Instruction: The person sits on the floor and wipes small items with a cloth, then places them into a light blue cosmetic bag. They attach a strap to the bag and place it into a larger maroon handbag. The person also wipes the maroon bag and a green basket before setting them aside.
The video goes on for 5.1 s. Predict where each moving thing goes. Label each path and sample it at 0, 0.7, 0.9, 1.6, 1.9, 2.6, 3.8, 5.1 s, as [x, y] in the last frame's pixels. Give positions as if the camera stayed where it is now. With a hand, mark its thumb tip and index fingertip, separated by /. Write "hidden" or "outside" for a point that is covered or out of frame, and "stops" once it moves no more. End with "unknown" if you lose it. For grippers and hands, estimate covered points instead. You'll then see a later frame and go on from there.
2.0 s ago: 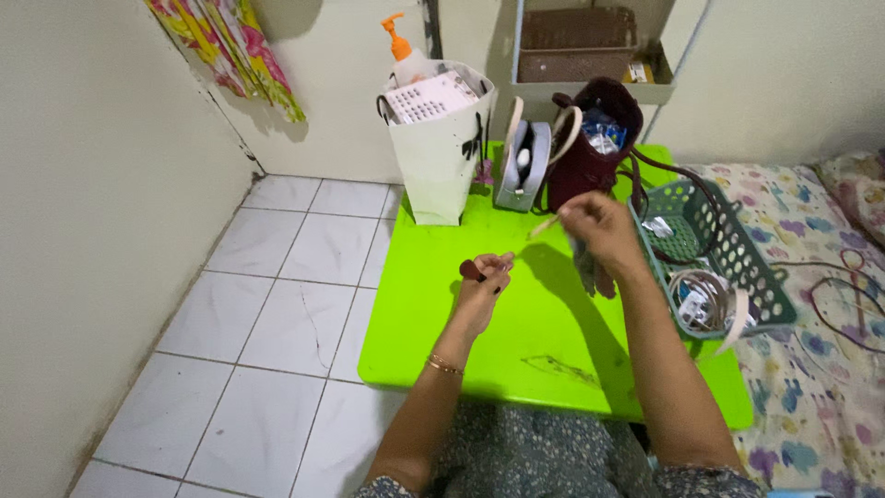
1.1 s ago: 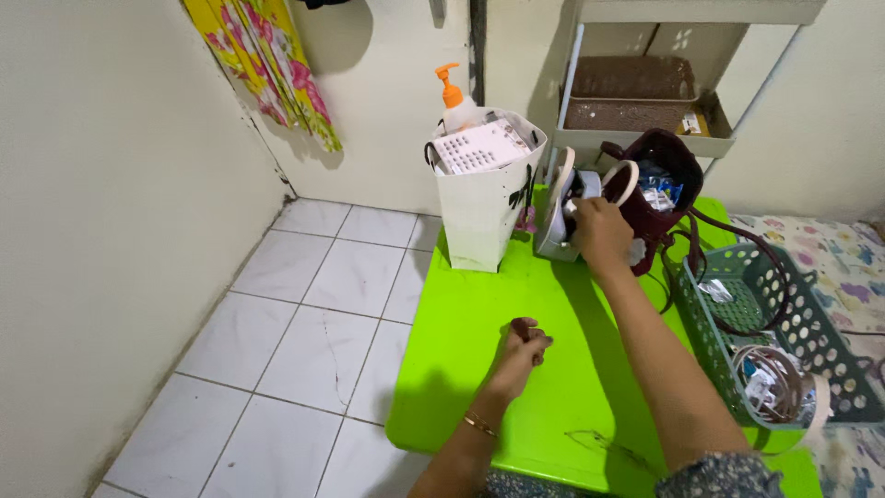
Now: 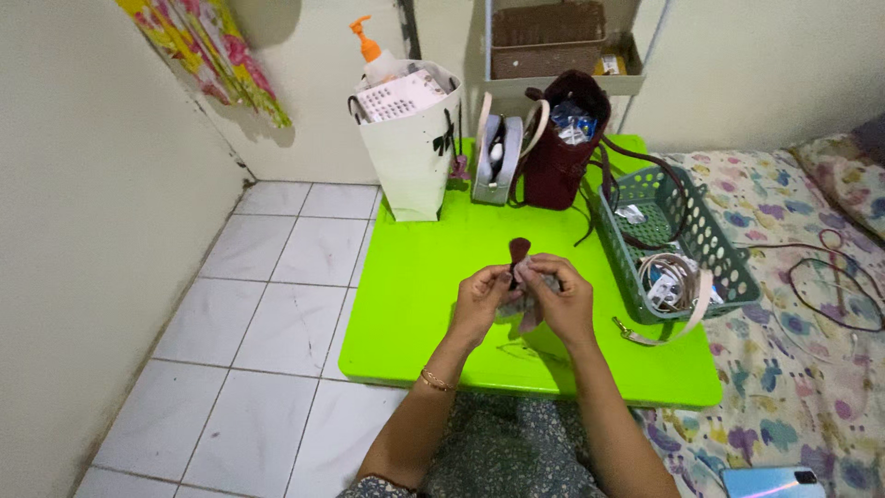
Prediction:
makeup brush with reddish bristles: [517, 257] [545, 252] [544, 261] [547, 260] [547, 262] [546, 262] [501, 268] [501, 277]
left hand: [505, 276]/[514, 273] [593, 396]/[608, 390] [618, 442]/[634, 441] outside [642, 470]/[637, 476] outside [502, 278]/[508, 274] [499, 284]/[505, 279]
right hand: [527, 273]/[530, 266] [544, 263]/[556, 265] [541, 268]/[552, 268] [546, 264]/[556, 265] [548, 269]/[555, 270] [547, 268]/[555, 270] [526, 274]/[527, 269] [520, 281]/[522, 275]

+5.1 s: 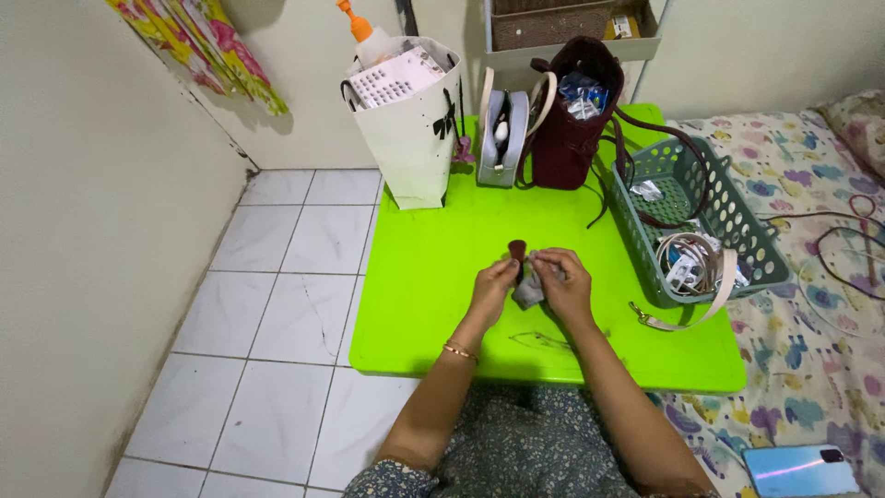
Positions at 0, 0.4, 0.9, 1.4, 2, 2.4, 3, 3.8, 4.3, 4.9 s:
makeup brush with reddish bristles: [517, 257] [498, 248] [510, 260] [500, 254] [502, 254] [498, 255] [502, 253] [514, 249] [527, 251] [515, 248]
grey and pink cloth: [530, 286] [518, 297] [526, 295] [525, 297] [524, 298] [519, 304] [524, 303] [519, 297] [523, 295] [516, 299]
right hand: [537, 263]/[539, 256] [517, 277]/[516, 271] [538, 260]/[538, 261] [532, 271]/[533, 265] [527, 271]/[540, 263] [519, 278]/[523, 273] [532, 267]/[532, 270] [529, 270]/[527, 266] [532, 265]/[537, 262] [521, 274]/[520, 267]

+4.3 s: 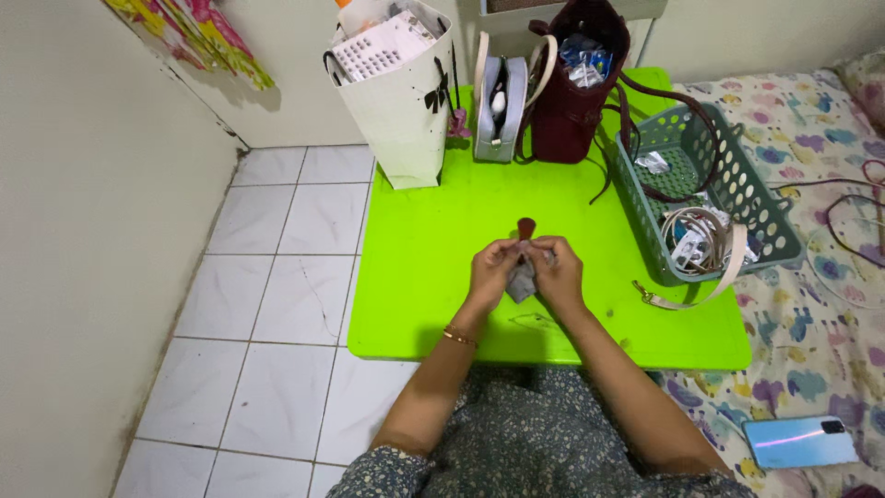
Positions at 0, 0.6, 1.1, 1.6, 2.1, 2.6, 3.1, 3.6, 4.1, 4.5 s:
makeup brush with reddish bristles: [526, 234] [513, 231] [500, 232] [517, 206] [506, 110] hidden hidden hidden hidden hidden
grey and pink cloth: [521, 279] [515, 283] [522, 299] [558, 253] [534, 163] [534, 185] [703, 254] [737, 271] [724, 243] [687, 248]
coiled cream bag strap: [701, 245] [701, 245] [701, 245] [701, 245] [701, 245] [701, 245] [701, 245] [702, 246] [729, 245] [703, 233]
left hand: [517, 250]/[522, 243] [506, 245]/[512, 237] [498, 242]/[509, 237] [497, 234]/[504, 220] [483, 226]/[485, 213] [481, 226]/[484, 215] [487, 234]/[489, 224] stops
right hand: [531, 248]/[536, 245] [519, 258]/[518, 251] [517, 260]/[521, 258] [529, 204]/[531, 196] [517, 104]/[520, 101] [503, 138]/[497, 113] [669, 206]/[668, 196] [714, 245]/[716, 224] [739, 227]/[730, 198] [670, 211]/[681, 202]

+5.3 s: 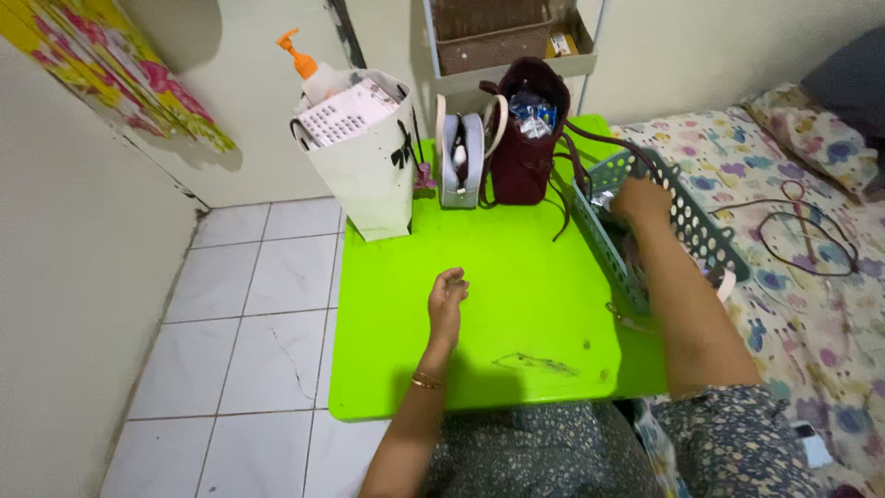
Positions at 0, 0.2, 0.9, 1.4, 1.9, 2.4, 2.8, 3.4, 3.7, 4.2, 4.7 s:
grey and pink cloth: [631, 252] [630, 252] [755, 279] [509, 321] [486, 277] [471, 298] [469, 296] [497, 272] [476, 281] [485, 273] [482, 271]
teal lighter: hidden hidden [736, 262] [477, 297] [473, 286] [450, 278] [459, 275] [476, 284] [473, 284] [485, 296] [479, 290]
left hand: [461, 284]/[460, 272] [459, 285]/[457, 273] [471, 288]/[469, 277] [473, 284]/[485, 274] [469, 283]/[471, 275] [439, 277]/[448, 271] [448, 277]/[462, 274] [466, 283]/[482, 283] [466, 282]/[479, 276] [477, 288]/[492, 296] [471, 288]/[478, 285]
right hand: [620, 203]/[629, 197] [619, 199]/[622, 196] [706, 236]/[715, 228] [482, 280]/[474, 259] [485, 268]/[486, 260] [473, 296]/[471, 289] [461, 304]/[463, 295] [495, 266]/[498, 257] [479, 283]/[475, 275] [489, 268]/[487, 263] [482, 273]/[479, 270]

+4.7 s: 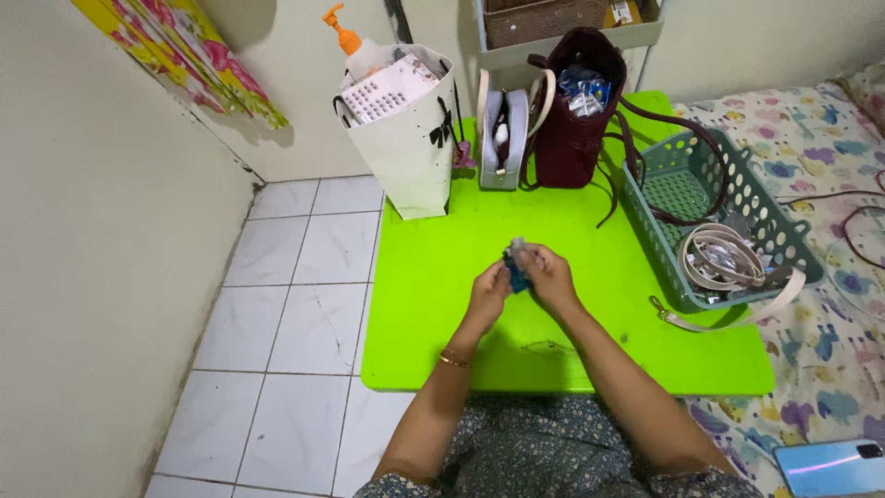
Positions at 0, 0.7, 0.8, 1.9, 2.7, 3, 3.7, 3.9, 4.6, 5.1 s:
grey and pink cloth: [520, 252] [508, 267] [501, 266] [523, 249] [507, 258] [530, 249] [551, 268] [521, 264] [530, 277] [518, 283]
teal lighter: [516, 271] [486, 253] [482, 252] [512, 263] [494, 254] [509, 265] [530, 282] [527, 281] [527, 250] [523, 253]
left hand: [508, 269]/[515, 266] [481, 259]/[486, 250] [477, 260]/[485, 252] [506, 269]/[510, 249] [483, 256]/[499, 246] [506, 273]/[509, 258] [535, 294]/[537, 273] [520, 284]/[525, 271] [527, 286]/[524, 269] [518, 288]/[519, 283]
right hand: [520, 254]/[517, 251] [507, 267]/[509, 258] [505, 274]/[507, 259] [518, 261]/[519, 254] [500, 281]/[498, 272] [525, 256]/[534, 239] [573, 240]/[557, 250] [542, 251]/[528, 250] [524, 263]/[527, 247] [515, 269]/[536, 231]

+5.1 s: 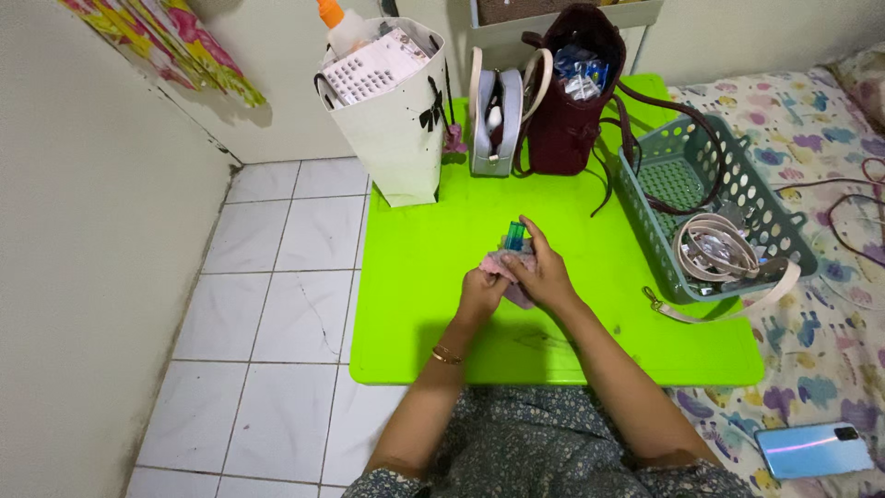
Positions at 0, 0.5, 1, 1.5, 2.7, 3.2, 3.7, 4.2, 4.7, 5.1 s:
grey and pink cloth: [509, 273] [515, 267] [510, 248] [539, 275] hidden hidden [500, 152] [568, 236] [631, 289] [621, 326]
teal lighter: [513, 241] [511, 257] [509, 273] [524, 259] hidden [489, 95] hidden hidden hidden hidden
light blue cosmetic bag: [495, 125] [495, 125] [495, 125] [495, 125] [495, 125] [495, 125] [499, 113] [499, 194] [542, 265] [544, 267]
left hand: [509, 277]/[509, 272] [512, 276]/[515, 264] [514, 281]/[515, 260] [525, 278]/[527, 254] [494, 254]/[466, 227] [496, 259]/[472, 231] [495, 258]/[476, 232] [476, 252]/[455, 232] [489, 255]/[491, 249] [489, 284]/[492, 277]
right hand: [506, 259]/[526, 219] [512, 253]/[516, 236] [514, 242]/[522, 241] [553, 229]/[537, 232] [498, 101]/[499, 86] [492, 128]/[495, 127] [478, 116]/[492, 120] [533, 204]/[532, 193] [586, 248]/[596, 238] [596, 273]/[608, 257]

